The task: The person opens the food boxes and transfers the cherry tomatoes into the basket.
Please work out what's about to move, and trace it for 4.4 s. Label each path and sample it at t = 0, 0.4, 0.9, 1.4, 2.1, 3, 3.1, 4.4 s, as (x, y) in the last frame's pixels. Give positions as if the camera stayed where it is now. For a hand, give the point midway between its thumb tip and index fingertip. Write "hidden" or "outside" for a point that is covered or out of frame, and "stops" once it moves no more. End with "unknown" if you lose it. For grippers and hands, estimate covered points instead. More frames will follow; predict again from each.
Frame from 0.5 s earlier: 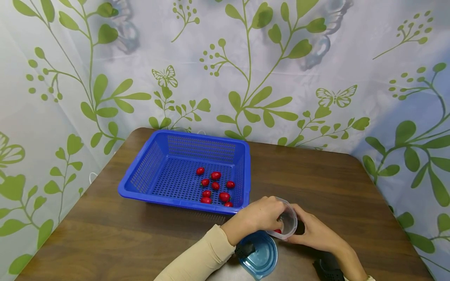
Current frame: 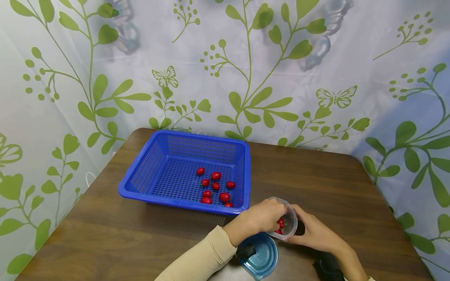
red cherry tomato: (281, 222) (283, 225) (284, 219) (284, 212) (269, 193) (250, 179) (247, 177) (228, 172)
left hand: (286, 224) (287, 226) (289, 222) (291, 213) (277, 196) (255, 182) (252, 181) (233, 173)

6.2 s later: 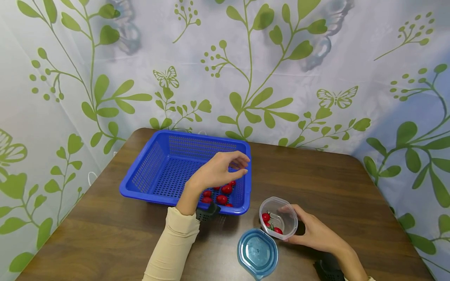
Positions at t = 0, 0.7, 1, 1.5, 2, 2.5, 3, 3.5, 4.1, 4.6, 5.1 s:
left hand: (251, 169) (272, 183) (280, 194) (290, 209) (292, 217) (293, 221) (292, 226) (291, 228) stops

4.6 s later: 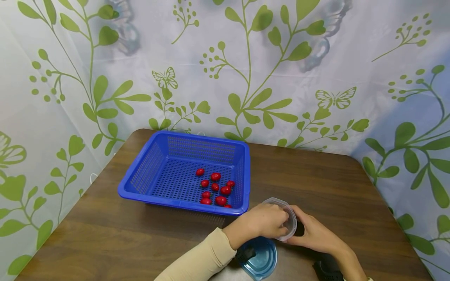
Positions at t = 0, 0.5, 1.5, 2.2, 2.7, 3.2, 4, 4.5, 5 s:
red cherry tomato: hidden hidden (284, 225) (285, 213) (277, 199) (266, 186) (250, 175) (239, 167) (230, 164)
left hand: (287, 230) (287, 230) (287, 231) (291, 217) (284, 202) (273, 190) (255, 177) (244, 170) (234, 166)

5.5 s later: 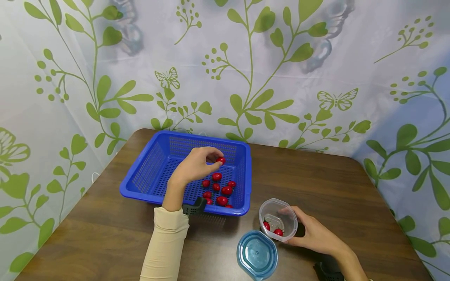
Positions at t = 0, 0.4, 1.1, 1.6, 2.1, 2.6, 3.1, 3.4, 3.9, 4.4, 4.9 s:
red cherry tomato: (221, 160) (218, 159) (224, 186) stops
left hand: (225, 163) (222, 161) (224, 161) (236, 165) (250, 173) (264, 182) (275, 192) (282, 199) (290, 210) (292, 217) (295, 225)

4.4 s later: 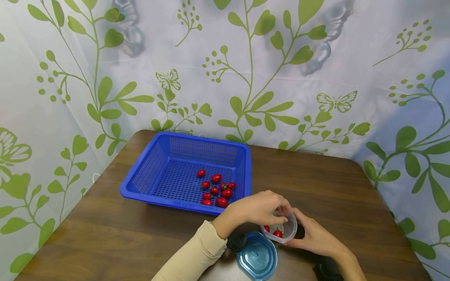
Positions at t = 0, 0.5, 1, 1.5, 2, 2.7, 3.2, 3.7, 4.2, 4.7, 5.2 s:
red cherry tomato: (278, 234) (278, 234) hidden hidden hidden hidden hidden (283, 225) (283, 220) (281, 214) (276, 207)
left hand: (291, 219) (295, 227) (295, 231) (292, 232) (289, 234) (288, 237) (287, 235) (290, 229) (292, 224) (290, 217) (286, 210)

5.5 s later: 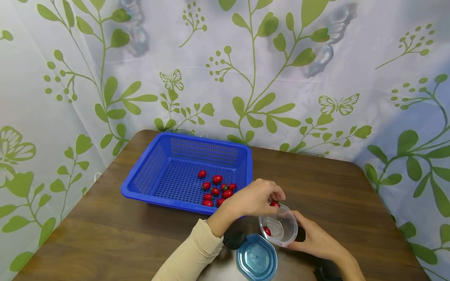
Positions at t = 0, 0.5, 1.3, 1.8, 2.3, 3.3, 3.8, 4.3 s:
red cherry tomato: (274, 204) (267, 196) (254, 181) (248, 176) (242, 175) (231, 171) (229, 170) (227, 184)
left hand: (285, 206) (278, 198) (262, 183) (256, 178) (248, 174) (237, 170) stops

